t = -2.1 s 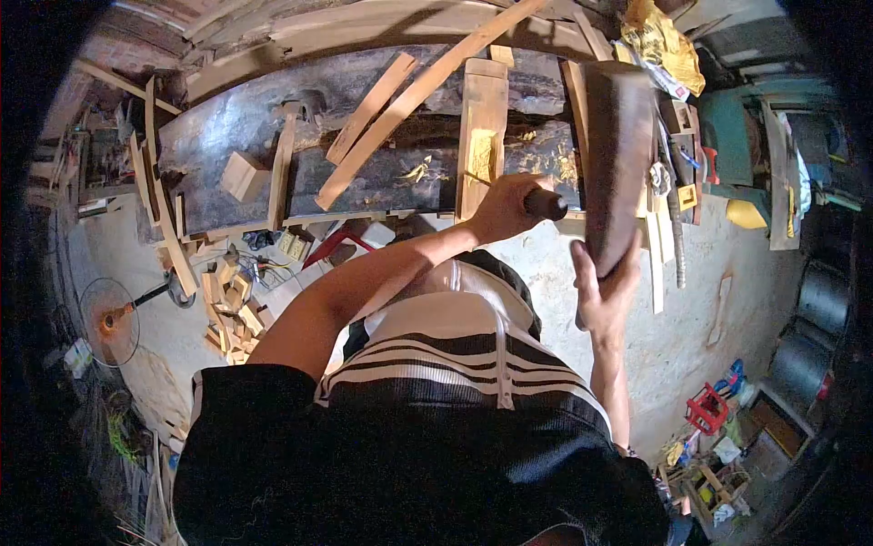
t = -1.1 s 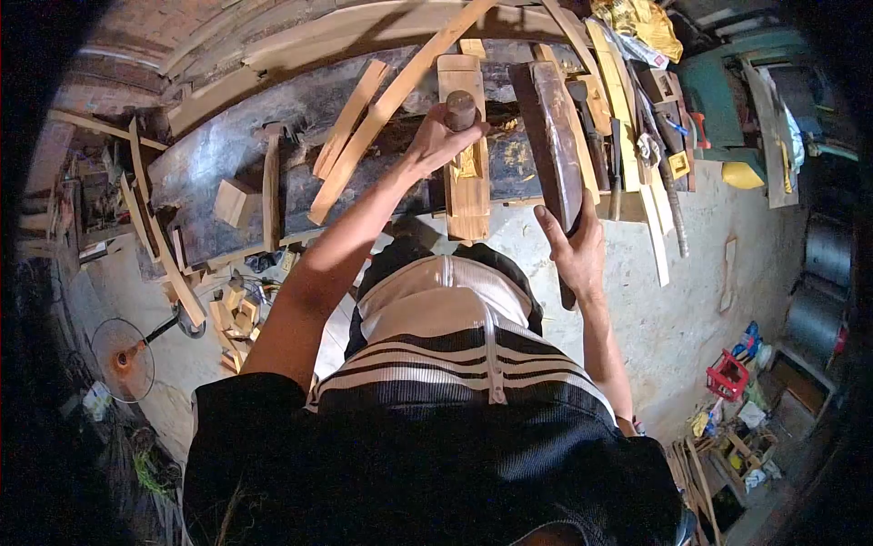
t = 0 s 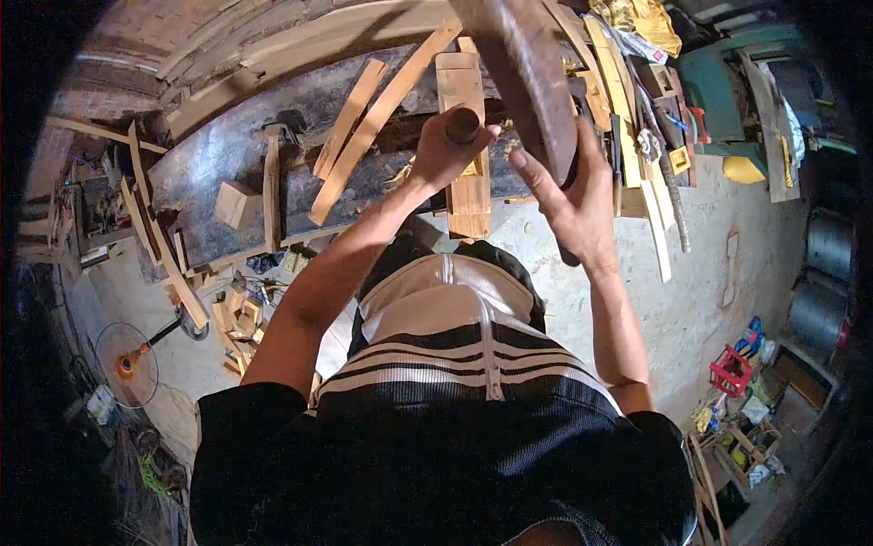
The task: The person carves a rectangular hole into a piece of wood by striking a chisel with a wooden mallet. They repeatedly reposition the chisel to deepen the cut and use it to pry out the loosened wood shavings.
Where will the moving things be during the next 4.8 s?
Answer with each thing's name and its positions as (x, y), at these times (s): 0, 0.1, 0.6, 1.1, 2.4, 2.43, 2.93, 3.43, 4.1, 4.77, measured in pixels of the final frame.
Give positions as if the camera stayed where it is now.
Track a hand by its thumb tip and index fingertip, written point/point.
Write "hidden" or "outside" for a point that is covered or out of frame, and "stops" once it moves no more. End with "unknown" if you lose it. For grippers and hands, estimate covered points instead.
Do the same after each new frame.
dark wooden mallet: (539, 109) (549, 103) (465, 126) (527, 147) (510, 119) (511, 121) (525, 110) (490, 87) (532, 134) (548, 106)
narrow chisel with dark handle: (461, 132) (466, 138) (448, 126) (431, 115) (398, 125) (398, 125) (444, 119) (458, 122) (402, 114) (453, 125)
left hand: (497, 131)/(477, 135) (499, 141)/(482, 138) (485, 135)/(480, 126) (459, 106)/(449, 107) (402, 90)/(398, 97) (406, 90)/(402, 97) (477, 109)/(461, 117) (481, 120)/(480, 110) (402, 74)/(392, 79) (479, 112)/(469, 118)
right hand: (514, 157)/(547, 127) (508, 154)/(549, 119) (486, 180)/(518, 149) (521, 189)/(548, 172) (513, 169)/(540, 141) (513, 172)/(541, 145) (514, 164)/(543, 142) (491, 154)/(526, 110) (520, 167)/(540, 155) (523, 149)/(551, 126)

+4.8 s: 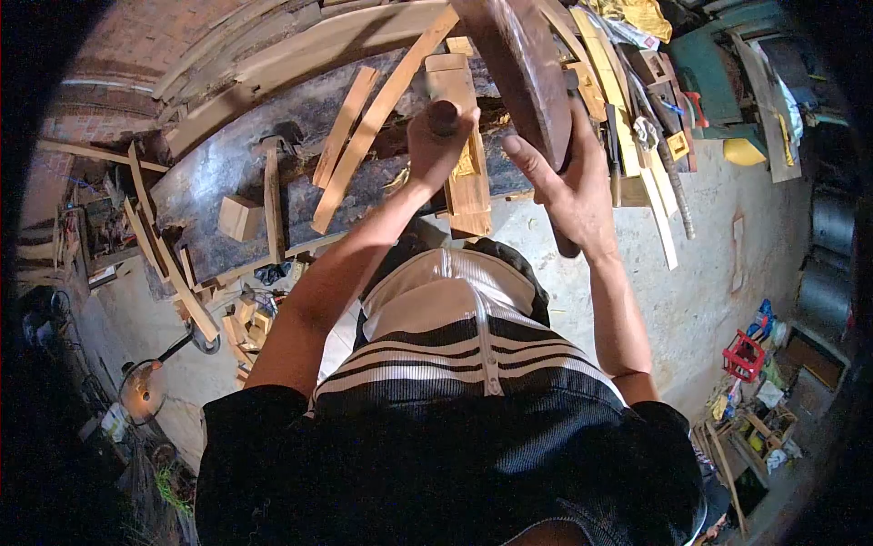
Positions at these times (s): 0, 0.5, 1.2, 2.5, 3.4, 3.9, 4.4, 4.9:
dark wooden mallet: (532, 98) (470, 92) (522, 137) (516, 127) (480, 89) (515, 121) (549, 174) (545, 110)
narrow chisel with dark handle: (443, 126) (431, 121) (413, 116) (393, 130) (454, 134) (416, 125) (423, 122) (495, 121)
left hand: (468, 110)/(459, 117) (478, 122)/(472, 108) (436, 95)/(427, 101) (389, 91)/(381, 98) (485, 131)/(474, 114) (442, 111)/(433, 111) (460, 106)/(446, 115) (507, 82)/(498, 93)
right hand: (509, 144)/(538, 118) (483, 160)/(515, 121) (514, 177)/(545, 156) (508, 168)/(528, 153) (484, 160)/(517, 125) (506, 167)/(531, 143) (539, 188)/(555, 195) (555, 143)/(569, 127)

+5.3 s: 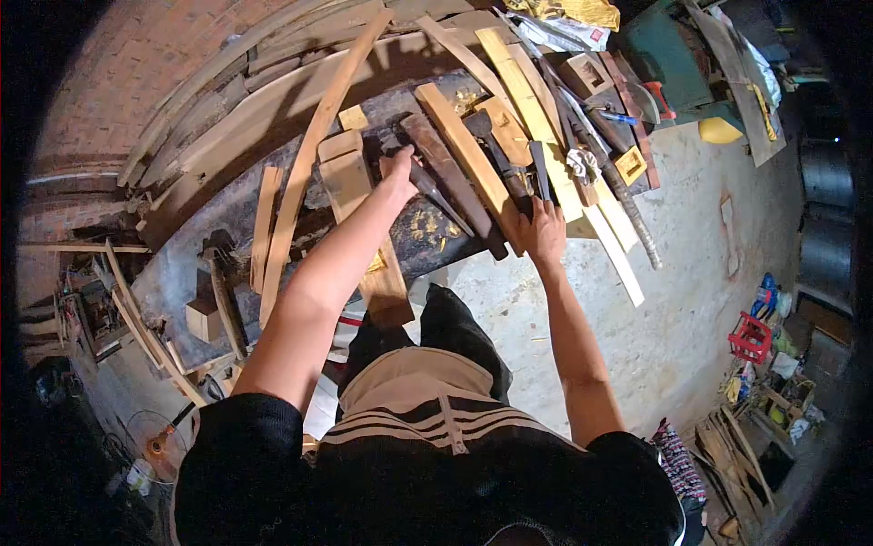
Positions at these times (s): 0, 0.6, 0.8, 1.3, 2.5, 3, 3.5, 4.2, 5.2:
dark wooden mallet: (453, 182) (453, 182) (453, 182) (453, 182) (451, 176) (447, 176) (449, 188) (451, 180) (249, 298)
narrow chisel with dark handle: (426, 182) (411, 162) stops
wide chisel with brown handle: (501, 161) (501, 161) (501, 161) (504, 166) (310, 233) (293, 241) (296, 249) (298, 258) (303, 271)
left hand: (411, 143)/(404, 151) (406, 174)/(410, 166) (403, 200)/(408, 192) (363, 273)/(367, 267) (332, 248)/(329, 241) (308, 238)/(305, 240) (316, 248)/(311, 255) (315, 257)/(309, 266) (316, 280)/(309, 271)
right hand: (523, 217)/(537, 199) (543, 213)/(554, 205) (545, 215)/(559, 207) (517, 209)/(538, 199) (461, 210)/(486, 181) (447, 216)/(464, 184) (465, 194)/(484, 183) (436, 199)/(460, 191) (277, 358)/(266, 303)

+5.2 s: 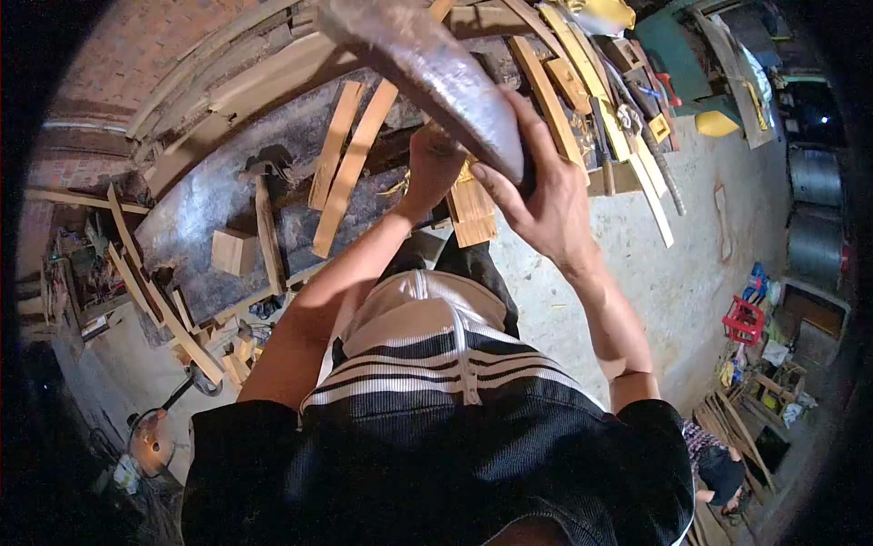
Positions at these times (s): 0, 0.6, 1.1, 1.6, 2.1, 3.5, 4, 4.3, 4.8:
dark wooden mallet: (457, 102) (515, 139) (468, 113) (466, 127) (503, 121) (491, 81) (477, 79) (468, 101) (511, 97)
wide chisel with brown handle: (439, 141) (414, 134) (445, 143) (431, 133) (438, 117) (449, 114) (460, 118) (413, 124) (430, 117)
left hand: (472, 138)/(464, 129) (450, 117)/(439, 129) (483, 136)/(481, 127) (453, 118)/(449, 113) (467, 111)/(456, 120) (477, 106)/(466, 111) (488, 114)/(479, 103) (451, 114)/(440, 115) (458, 106)/(446, 114)
right hand: (475, 172)/(497, 99) (510, 185)/(534, 153) (485, 181)/(516, 104) (477, 178)/(503, 120) (500, 163)/(528, 127) (508, 133)/(516, 68) (508, 135)/(511, 56) (496, 145)/(496, 86) (524, 137)/(529, 94)

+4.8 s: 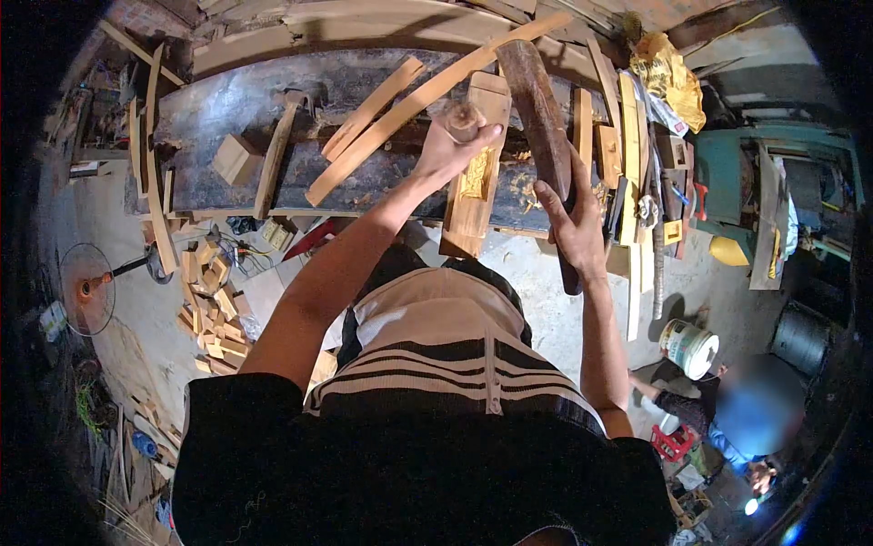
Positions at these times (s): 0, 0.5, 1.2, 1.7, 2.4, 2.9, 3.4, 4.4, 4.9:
dark wooden mallet: (546, 143) (539, 86) (520, 122) (531, 121) (476, 127) (536, 156) (482, 142) (534, 169) (436, 123)
wide chisel with brown handle: (465, 126) (481, 131) (410, 118) (454, 138) (431, 127) (465, 145) (459, 151) (447, 147) (437, 134)
left hand: (495, 128)/(481, 131) (512, 140)/(500, 141) (432, 95)/(424, 101) (491, 143)/(475, 148) (455, 127)/(450, 118) (493, 148)/(478, 154) (493, 151)/(490, 149) (482, 151)/(467, 155) (479, 153)/(481, 146)
right hand: (537, 184)/(563, 147) (524, 144)/(565, 79) (518, 160)/(548, 117) (523, 179)/(560, 125) (488, 185)/(514, 124) (525, 200)/(561, 161) (484, 202)/(526, 143) (495, 215)/(558, 178) (439, 201)/(481, 129)

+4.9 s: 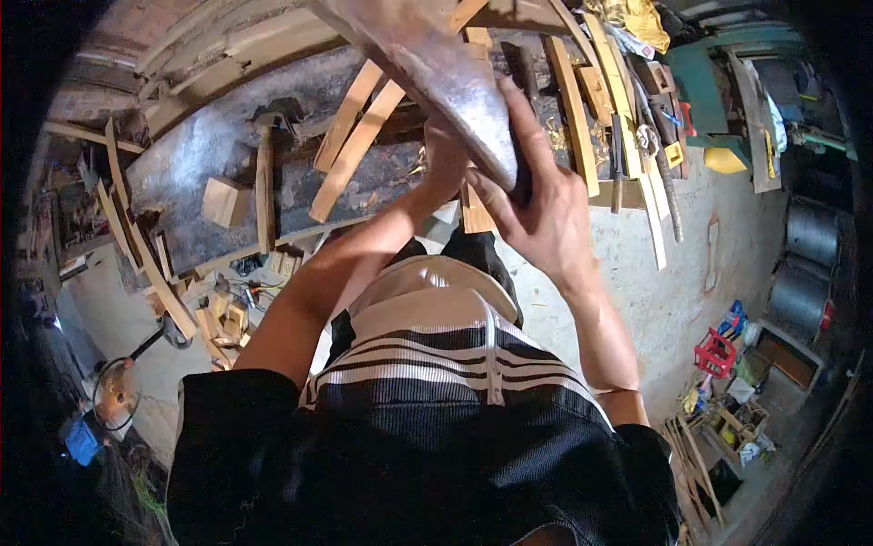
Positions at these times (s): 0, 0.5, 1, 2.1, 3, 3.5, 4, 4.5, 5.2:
dark wooden mallet: (457, 96) (540, 142) (592, 78) (560, 123) (510, 110) (562, 122) (498, 103) (566, 143) (495, 118)
wide chisel with brown handle: (439, 112) (424, 102) (471, 95) (455, 102) (432, 104) (472, 123) (471, 117) (470, 110) hidden
left hand: (485, 121)/(485, 113) (435, 73)/(429, 84) (500, 84)/(485, 98) (487, 91)/(477, 103) (448, 86)/(443, 92) (508, 116)/(495, 126) (492, 132)/(492, 116) (508, 117)/(498, 123) (491, 143)/(503, 128)
right hand: (480, 177)/(508, 93) (525, 187)/(563, 149) (563, 128)/(612, 67) (547, 167)/(579, 132) (517, 167)/(545, 116) (551, 186)/(586, 142) (515, 195)/(565, 121) (556, 184)/(582, 155) (508, 198)/(553, 123)

